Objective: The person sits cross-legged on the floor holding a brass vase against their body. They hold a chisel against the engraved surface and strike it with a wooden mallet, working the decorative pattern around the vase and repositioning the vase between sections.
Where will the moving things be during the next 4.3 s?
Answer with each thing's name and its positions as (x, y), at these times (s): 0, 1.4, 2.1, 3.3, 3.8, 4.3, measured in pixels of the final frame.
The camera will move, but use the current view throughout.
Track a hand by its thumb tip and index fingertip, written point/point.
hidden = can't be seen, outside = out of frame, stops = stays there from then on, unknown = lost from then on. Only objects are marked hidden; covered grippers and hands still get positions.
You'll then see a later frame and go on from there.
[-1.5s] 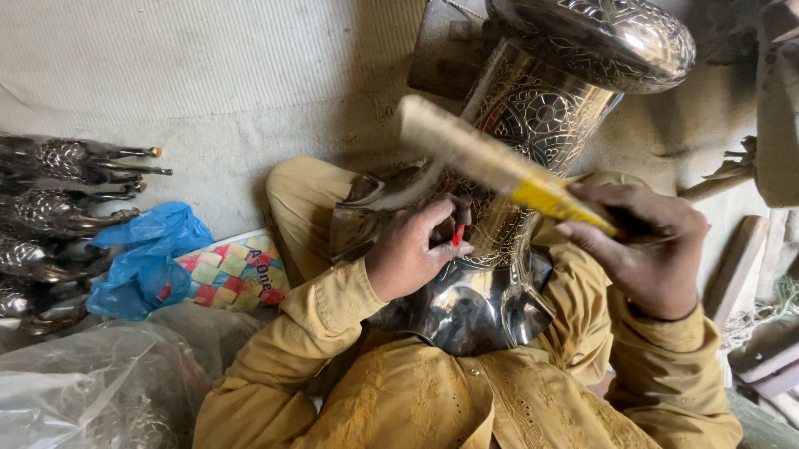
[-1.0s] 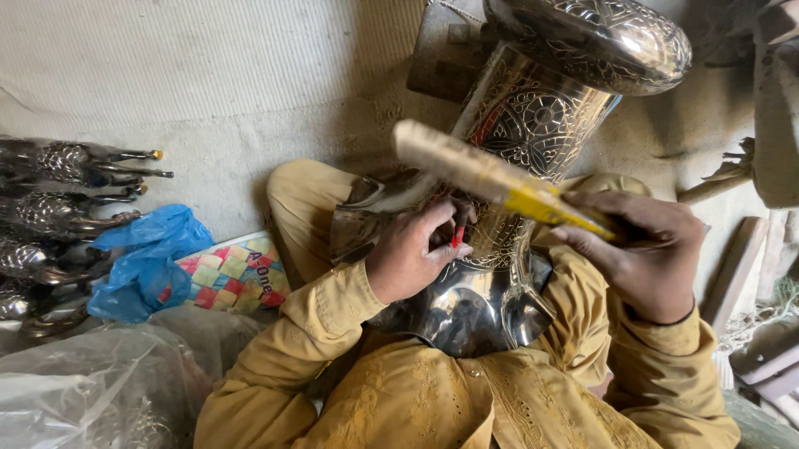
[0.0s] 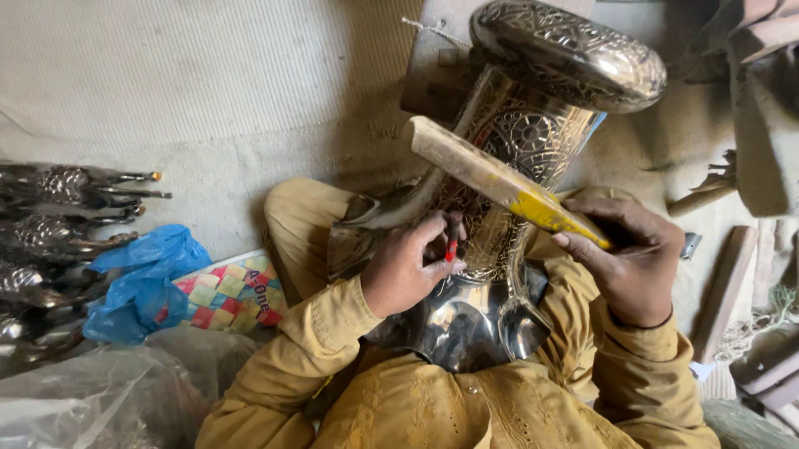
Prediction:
red-handled chisel: (452, 248) (451, 253) (275, 176) (239, 215) (446, 251) (449, 252)
wooden mallet stick with yellow band: (509, 187) (500, 210) (548, 197) hidden (547, 204) (512, 201)
left hand: (462, 265)/(457, 232) (462, 270)/(455, 239) (295, 177)/(292, 175) (250, 201)/(254, 198) (458, 271)/(454, 246) (460, 270)/(457, 234)
right hand: (557, 238)/(573, 208) (556, 244)/(562, 220) (548, 261)/(571, 227) outside (547, 283)/(580, 241) (555, 260)/(570, 224)

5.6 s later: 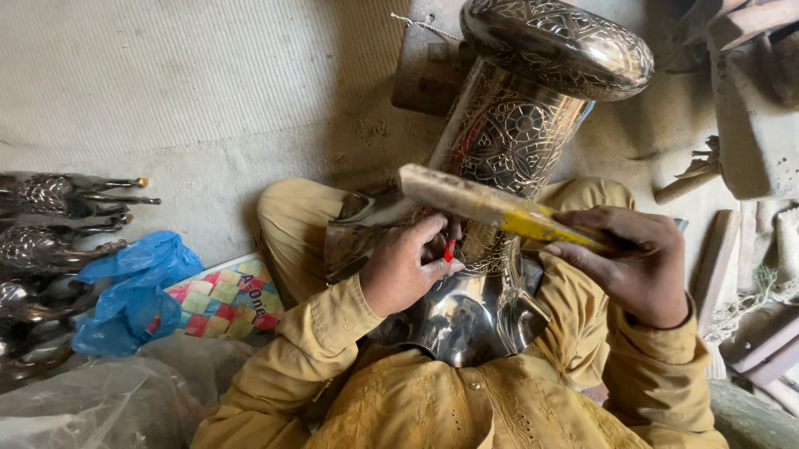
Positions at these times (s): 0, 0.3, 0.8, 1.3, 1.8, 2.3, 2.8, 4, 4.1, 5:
red-handled chisel: (449, 248) (449, 248) (451, 251) (450, 252) (447, 248) (470, 251) (468, 257) stops
wooden mallet stick with yellow band: (506, 212) (516, 193) (504, 215) (506, 220) (516, 226) (585, 237) (532, 237) (582, 228) (529, 222) (527, 227)
left hand: (462, 267)/(458, 231) (457, 268)/(454, 232) (459, 275)/(457, 242) (454, 275)/(452, 235) (460, 266)/(452, 245) (473, 274)/(501, 229) (472, 279)/(501, 244) (468, 278)/(498, 239) (468, 278)/(492, 238) (469, 277)/(496, 229)
right hand: (557, 248)/(562, 218) (558, 246)/(569, 214) (553, 255)/(561, 224) (558, 254)/(566, 229) (567, 272)/(579, 238) (544, 262)/(553, 248) (549, 254)/(556, 238) (550, 249)/(555, 242) (553, 251)/(557, 244) (543, 249)/(549, 239)

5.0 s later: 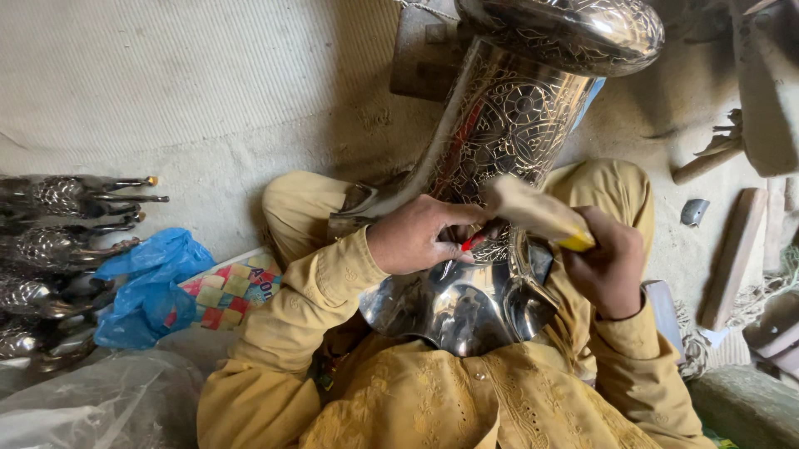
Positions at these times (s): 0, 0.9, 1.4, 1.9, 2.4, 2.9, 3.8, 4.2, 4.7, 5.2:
engraved brass vase: (502, 158) (502, 158) (502, 158) (502, 158) (502, 158) (502, 158) (502, 158) (482, 174) stops
red-handled chisel: (471, 242) (466, 244) (464, 245) (463, 246) (463, 250) (463, 250) (417, 197) (324, 165) (330, 164) (335, 164)
wooden mallet stick with yellow band: (537, 212) (595, 191) (537, 207) (525, 211) (557, 200) (517, 215) (622, 200) (666, 115) outside (740, 22)
left hand: (477, 265)/(503, 215) (466, 265)/(478, 237) (465, 262)/(482, 234) (465, 268)/(479, 234) (466, 269)/(474, 241) (467, 275)/(484, 237) (437, 220)/(439, 187) (342, 152)/(326, 134) (346, 150)/(332, 130) (351, 151)/(339, 131)
right hand: (553, 235)/(559, 224) (545, 234)/(548, 221) (545, 228)/(550, 215) (541, 238)/(545, 219) (544, 234)/(546, 220) (541, 241)/(540, 226) (594, 239)/(599, 223) outside (635, 51)/outside (654, 49)/outside

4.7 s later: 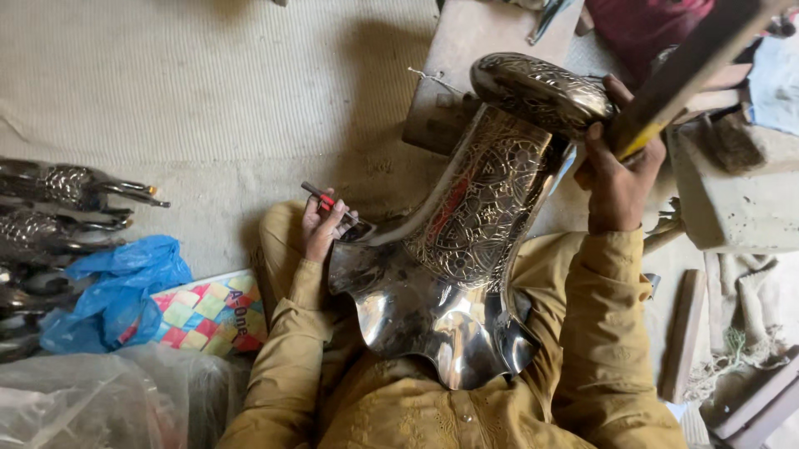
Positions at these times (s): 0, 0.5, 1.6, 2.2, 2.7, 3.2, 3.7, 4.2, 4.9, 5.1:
engraved brass vase: (472, 224) (477, 221) (472, 216) (493, 224) (492, 212) stops
red-handled chisel: (327, 202) (332, 203) (314, 256) (361, 265) (391, 261) (446, 259) (449, 263) (450, 258) (449, 263) (447, 265)
wooden mallet stick with yellow band: (680, 77) (673, 128) (637, 119) (666, 96) (686, 169) (618, 205) (515, 237) (530, 193) (502, 229) (501, 233)
left hand: (345, 191)/(334, 172) (349, 193)/(340, 174) (336, 251)/(327, 244) (377, 266)/(374, 261) (407, 271)/(400, 257) (453, 286)/(463, 248) (457, 289)/(466, 263) (460, 286)/(457, 259) (455, 289)/(458, 260) (453, 291)/(460, 261)
right hand: (598, 139)/(613, 101) (612, 138)/(628, 98) (607, 118)/(617, 75) (601, 114)/(603, 78) (624, 173)/(628, 174) (579, 283)/(590, 254) (555, 267)/(559, 246) (564, 246)/(564, 232) (552, 251)/(551, 240) (557, 259)/(556, 244)

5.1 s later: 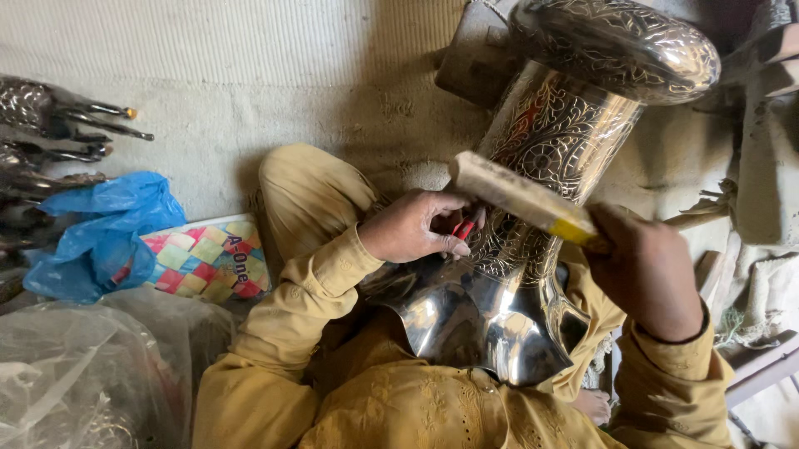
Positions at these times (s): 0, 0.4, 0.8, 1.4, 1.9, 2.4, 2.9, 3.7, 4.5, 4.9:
red-handled chisel: (463, 229) (461, 232) (461, 236) (464, 246) (454, 217) stops
wooden mallet stick with yellow band: (527, 200) (521, 204) (514, 204) (512, 216) (552, 170) (516, 146) (507, 178) (516, 147) (528, 141) (527, 151)
left hand: (467, 258)/(478, 227) (464, 262)/(473, 230) (462, 265)/(471, 236) (461, 273)/(473, 249) (465, 241)/(463, 205) (467, 239)/(464, 205) (468, 240)/(466, 205) (466, 239)/(471, 205) stops
right hand: (584, 236)/(585, 220) (579, 239)/(581, 226) (568, 247)/(571, 234) (560, 259)/(564, 245) (560, 259)/(580, 207) (573, 207)/(576, 177) (566, 208)/(568, 180) (573, 196)/(583, 176) (582, 201)/(587, 187) (584, 202)/(590, 189)

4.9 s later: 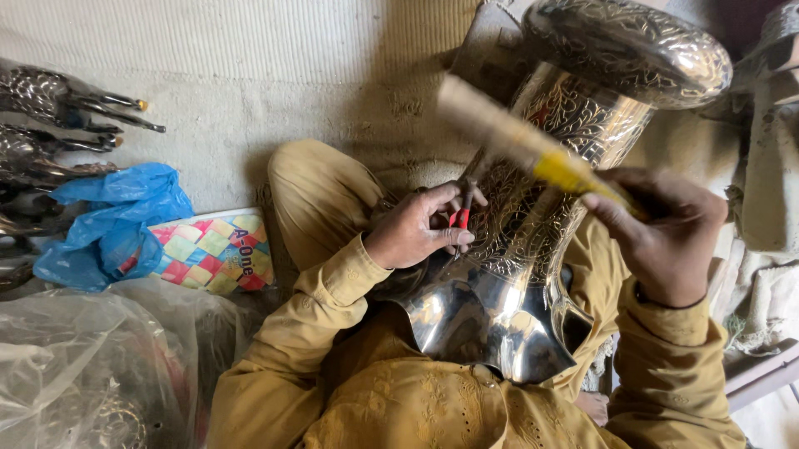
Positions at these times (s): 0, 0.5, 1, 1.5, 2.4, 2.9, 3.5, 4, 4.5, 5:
red-handled chisel: (464, 218) (464, 222) (463, 221) (465, 222) (464, 227) (462, 230) (473, 222) (483, 220) (489, 229) (483, 232)
wooden mallet stick with yellow band: (534, 151) (525, 182) (532, 168) (538, 156) (525, 188) (538, 178) (760, 298) (581, 213) (609, 218) (557, 221)
left hand: (473, 241)/(481, 207) (474, 246)/(481, 210) (472, 247)/(479, 212) (472, 249)/(480, 215) (467, 254)/(482, 218) (467, 258)/(482, 224) (475, 245)/(492, 208) (477, 248)/(511, 215) (479, 251)/(513, 227) (480, 255)/(510, 229)
right hand: (590, 203)/(596, 190) (595, 202)/(600, 192) (590, 205)/(594, 193) (593, 201)/(598, 188) (585, 225)/(592, 209) (587, 234)/(599, 216) (741, 317)/(746, 283) (604, 273)/(630, 241) (609, 277)/(633, 248) (603, 274)/(627, 248)

